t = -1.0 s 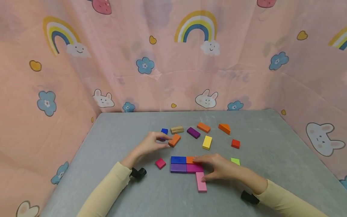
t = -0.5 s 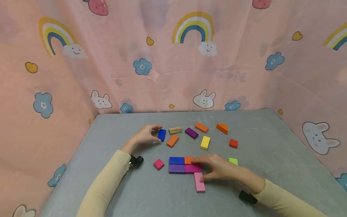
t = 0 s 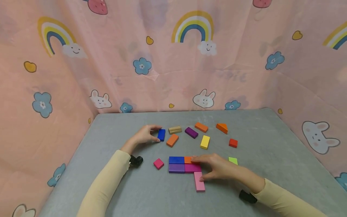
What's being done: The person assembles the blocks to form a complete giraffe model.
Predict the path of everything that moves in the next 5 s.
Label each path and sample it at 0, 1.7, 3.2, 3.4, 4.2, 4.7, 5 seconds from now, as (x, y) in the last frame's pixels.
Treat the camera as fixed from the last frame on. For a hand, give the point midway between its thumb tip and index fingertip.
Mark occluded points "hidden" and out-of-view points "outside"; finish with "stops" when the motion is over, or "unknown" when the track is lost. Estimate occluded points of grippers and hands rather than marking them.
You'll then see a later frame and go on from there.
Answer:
blue rectangular block: (162, 135) (170, 175) (169, 182) (169, 182) (170, 181) stops
left hand: (166, 133) (176, 174) (172, 181) stops

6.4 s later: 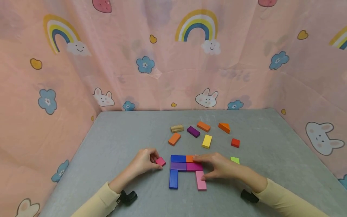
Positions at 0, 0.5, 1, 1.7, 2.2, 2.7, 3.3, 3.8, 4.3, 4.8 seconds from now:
pink square block: (160, 162) (161, 163) (165, 175) (171, 190) (172, 193) (171, 194) (171, 194) stops
left hand: (166, 163) (166, 164) (171, 175) (176, 189) (176, 193) (174, 192) stops

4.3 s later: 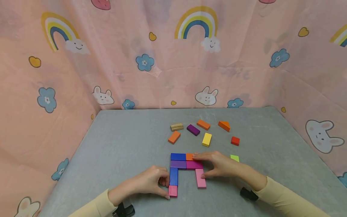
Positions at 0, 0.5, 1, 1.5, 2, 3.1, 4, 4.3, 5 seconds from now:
lime green square block: (235, 159) (235, 159) (235, 159) (235, 159) (235, 159) (235, 160) (235, 160) (233, 159) (218, 165)
left hand: (173, 191) (173, 191) (181, 164) (183, 166) stops

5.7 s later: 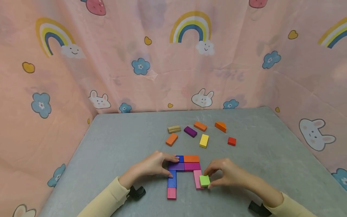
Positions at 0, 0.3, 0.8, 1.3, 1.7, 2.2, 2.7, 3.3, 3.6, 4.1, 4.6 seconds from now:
lime green square block: (204, 181) (204, 185) (202, 190) (202, 193) stops
right hand: (210, 180) (209, 184) (207, 189) (207, 191) (209, 192) (213, 192) stops

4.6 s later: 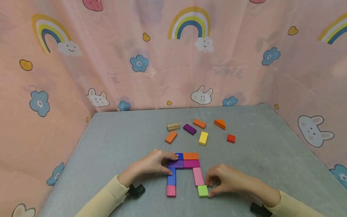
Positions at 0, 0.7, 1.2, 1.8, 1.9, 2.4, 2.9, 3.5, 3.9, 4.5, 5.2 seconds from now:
yellow rectangular block: (203, 138) (203, 138) (203, 138) (203, 138) (203, 138) (203, 138) (203, 138) (203, 138) (203, 139) (205, 141) (206, 154)
right hand: (212, 189) (211, 188) (210, 188) (210, 189) (210, 189) (210, 163) (209, 139) (208, 138) (208, 138) (209, 140) (210, 153)

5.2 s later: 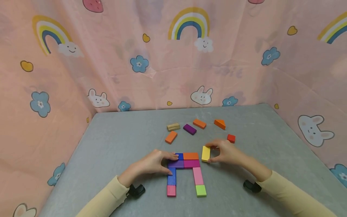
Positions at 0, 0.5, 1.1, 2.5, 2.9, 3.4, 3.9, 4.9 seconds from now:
right hand: (210, 153) (208, 156) (208, 157) (211, 127) (209, 125) (208, 131) (206, 125) (204, 124)

